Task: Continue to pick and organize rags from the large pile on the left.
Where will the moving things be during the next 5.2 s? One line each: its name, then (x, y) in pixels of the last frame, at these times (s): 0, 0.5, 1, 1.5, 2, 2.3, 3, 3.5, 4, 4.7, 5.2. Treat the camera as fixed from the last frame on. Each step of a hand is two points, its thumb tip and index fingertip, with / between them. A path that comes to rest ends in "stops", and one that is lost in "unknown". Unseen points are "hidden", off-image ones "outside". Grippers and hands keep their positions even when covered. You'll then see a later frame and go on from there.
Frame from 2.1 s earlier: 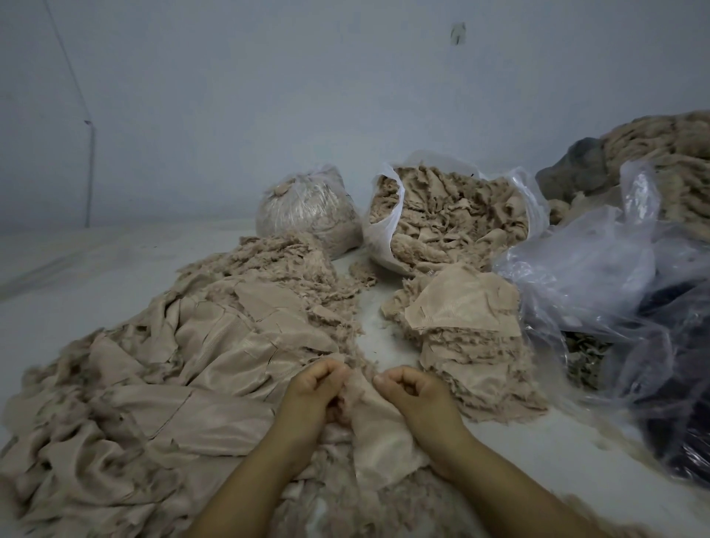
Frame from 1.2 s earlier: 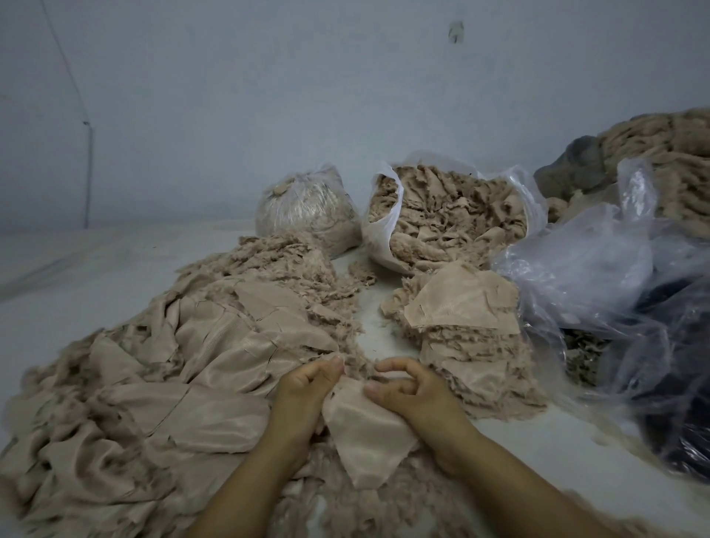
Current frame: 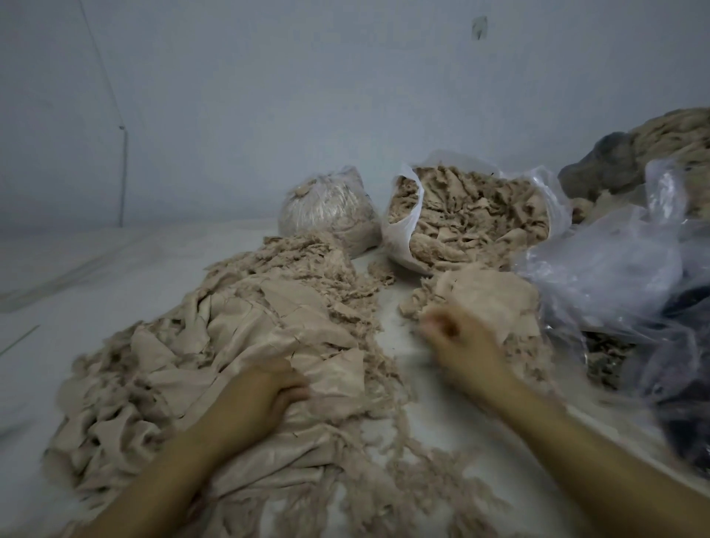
beige rag: (336, 377) (388, 387) (392, 405) (379, 426) (389, 394) (402, 391) (406, 399) (362, 393) (391, 404) (469, 297) (474, 300)
left hand: (310, 380)/(313, 392) (372, 347)/(357, 373) (370, 361)/(363, 388) (381, 445)/(396, 376) (358, 362)/(355, 391) (371, 368)/(374, 351) (401, 353)/(400, 365) (358, 354)/(363, 365) (389, 360)/(403, 376) (355, 338)/(368, 360) (320, 389)/(320, 399)
right hand: (419, 325)/(418, 321) (396, 354)/(415, 381) (410, 345)/(416, 397) (382, 387)/(395, 394) (405, 359)/(400, 368) (414, 348)/(398, 359) (433, 340)/(402, 358) (407, 347)/(398, 359) (403, 350)/(397, 372) (475, 254)/(479, 274) (457, 322)/(464, 306)

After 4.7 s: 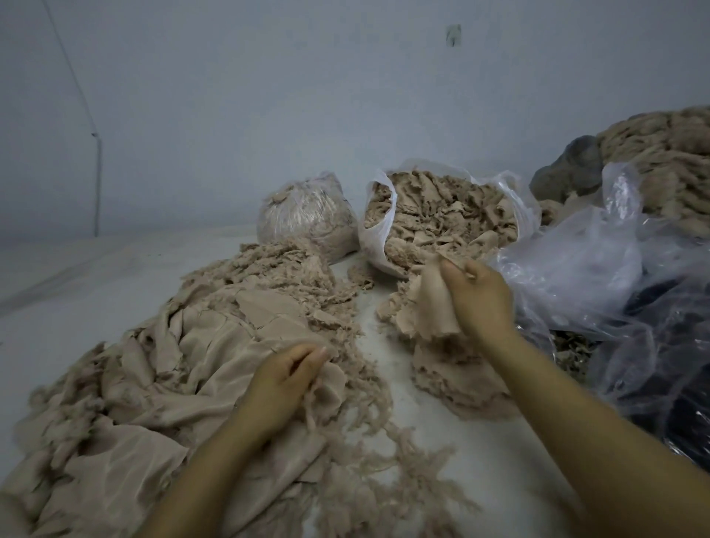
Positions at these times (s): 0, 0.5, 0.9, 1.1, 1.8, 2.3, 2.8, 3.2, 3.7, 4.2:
beige rag: (437, 302) (444, 305) (451, 312) stops
beige rag: hidden (309, 403) (344, 395) (367, 402) (369, 400) (352, 438) (351, 399) (356, 419) (396, 394) (391, 405)
left hand: (325, 347)/(337, 369) (291, 400)/(291, 410) (326, 350)/(309, 360) (344, 366)/(336, 370) (354, 374)/(346, 400) (335, 353)/(334, 381) (330, 365)/(344, 367) (360, 380)/(386, 397) (393, 424)/(398, 413) (360, 384)/(364, 385)
right hand: (443, 259)/(448, 279) (429, 326)/(437, 310) (373, 369)/(377, 388) (387, 368)/(372, 377) (393, 365)/(384, 365) (350, 397)/(355, 413) (394, 357)/(388, 382) (350, 397)/(368, 403) (405, 359)/(398, 355) (389, 365)/(384, 382)

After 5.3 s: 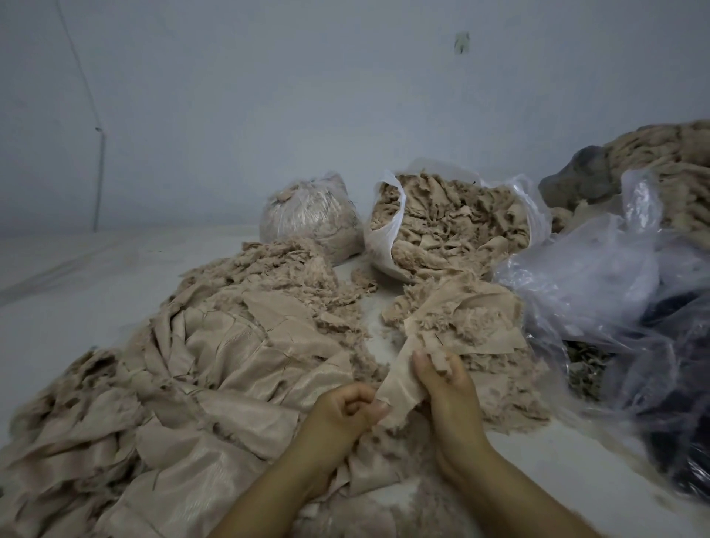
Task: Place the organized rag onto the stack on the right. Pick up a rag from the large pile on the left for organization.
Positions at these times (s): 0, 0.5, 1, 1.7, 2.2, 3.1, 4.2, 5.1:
beige rag: (407, 380) (427, 331) (462, 307) (467, 312) (467, 312) (467, 312) hidden hidden
beige rag: hidden hidden hidden (365, 448) (406, 416) (394, 399) (409, 348) (468, 308)
left hand: (395, 407)/(397, 410) (386, 403)/(383, 414) (382, 412)/(378, 377) (341, 450)/(335, 454) (331, 359)/(329, 391) (351, 361)/(357, 390) (343, 371)/(347, 370) (348, 366)/(360, 353)
right hand: (407, 351)/(407, 353) (438, 294)/(436, 302) (449, 315)/(449, 299) (371, 405)/(383, 421) (398, 359)/(399, 379) (437, 345)/(426, 354) (449, 296)/(438, 303) (428, 324)/(421, 322)

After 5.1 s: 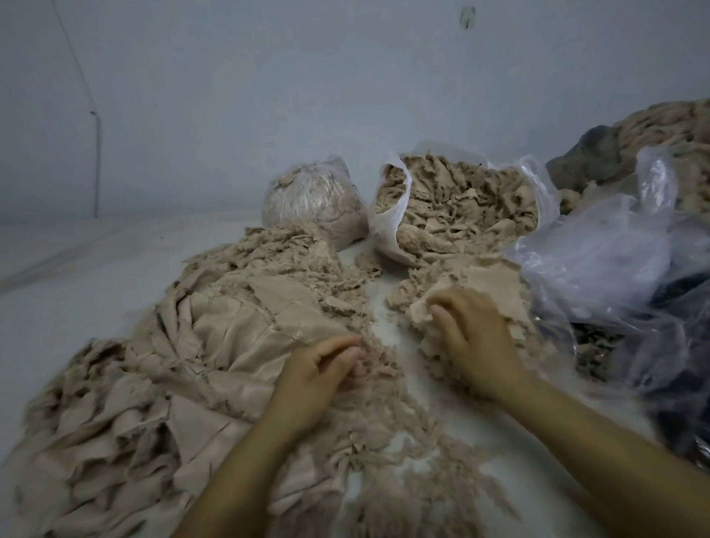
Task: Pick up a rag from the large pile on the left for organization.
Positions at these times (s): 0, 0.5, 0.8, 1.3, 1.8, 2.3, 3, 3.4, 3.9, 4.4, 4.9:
beige rag: hidden (327, 359) (364, 388) (372, 379) (380, 401) (377, 374) (371, 371) (433, 294) (483, 276) stops
beige rag: hidden hidden hidden hidden hidden hidden hidden (346, 360) (344, 363) (405, 348) (363, 377)
left hand: (356, 350)/(368, 336) (299, 331)/(298, 347) (359, 340)/(358, 356) (338, 343)/(340, 363) (366, 361)/(374, 365) (360, 358)/(363, 339) (336, 337)/(351, 330) (309, 333)/(325, 322) (321, 349)/(322, 323) (346, 373)/(347, 373) (340, 346)/(350, 345)
right hand: (435, 307)/(428, 306) (371, 393)/(377, 406) (372, 362)/(368, 360) (389, 361)/(400, 367) (381, 384)/(387, 344) (407, 349)/(404, 378) (393, 354)/(386, 358) (448, 265)/(449, 278) (342, 351)/(358, 372) (424, 318)/(418, 329) (384, 351)/(377, 348)

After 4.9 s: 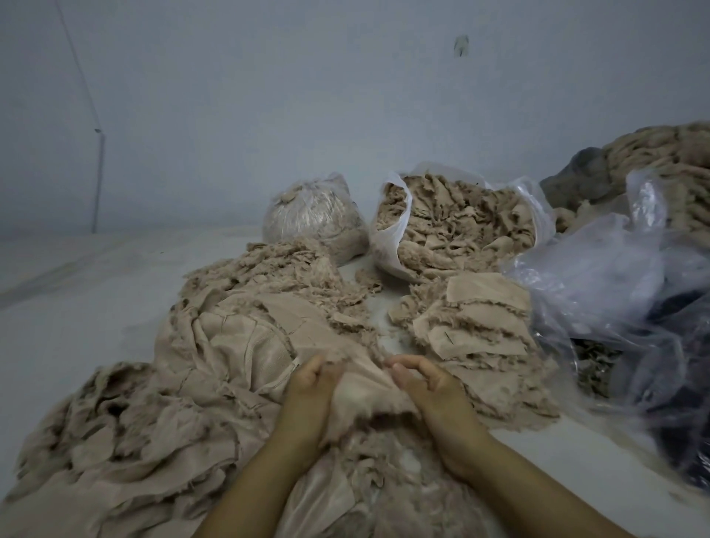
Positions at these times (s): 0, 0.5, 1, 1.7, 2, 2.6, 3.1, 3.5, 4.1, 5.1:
beige rag: (368, 394) (334, 389) (369, 378) (390, 381) (393, 363) (479, 296) stops
beige rag: hidden hidden hidden hidden hidden hidden hidden (331, 451) (354, 407) (402, 408)
left hand: (345, 362)/(355, 362) (298, 359)/(309, 351) (334, 354)/(345, 365) (340, 356)/(349, 383) (347, 357)/(349, 398) (364, 381)/(375, 380) (335, 514)/(346, 458) (321, 407)/(308, 419) (319, 345)/(333, 349) (374, 384)/(371, 412)
right hand: (389, 367)/(382, 364) (405, 376)/(392, 387) (387, 383)/(377, 384) (424, 359)/(419, 371) (422, 336)/(414, 352) (516, 266)/(523, 273) (527, 378)/(536, 393) (405, 451)/(400, 438) (393, 371)/(395, 389) (429, 347)/(424, 370)

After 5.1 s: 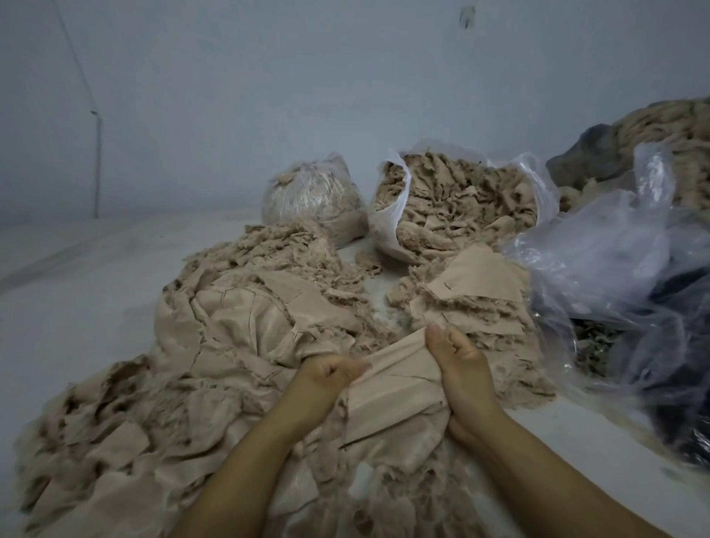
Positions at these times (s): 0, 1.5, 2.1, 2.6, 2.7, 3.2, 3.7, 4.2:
beige rag: (394, 383) (337, 356) (312, 333) (407, 343) (401, 349) (413, 342) (466, 275) (466, 275)
beige rag: hidden (399, 428) (401, 464) (399, 466) (399, 466) (399, 466) (390, 456) (383, 406)
left hand: (369, 361)/(365, 388) (331, 307)/(334, 305) (294, 310)/(309, 314) (404, 355)/(398, 356) (391, 346)/(390, 349) (362, 334)/(369, 354) (395, 407)/(403, 411) (370, 342)/(371, 369)
right hand: (424, 325)/(418, 348) (396, 352)/(386, 391) (374, 447)/(374, 452) (427, 330)/(428, 342) (417, 329)/(411, 341) (435, 315)/(422, 323) (410, 347)/(448, 394) (402, 339)/(400, 346)

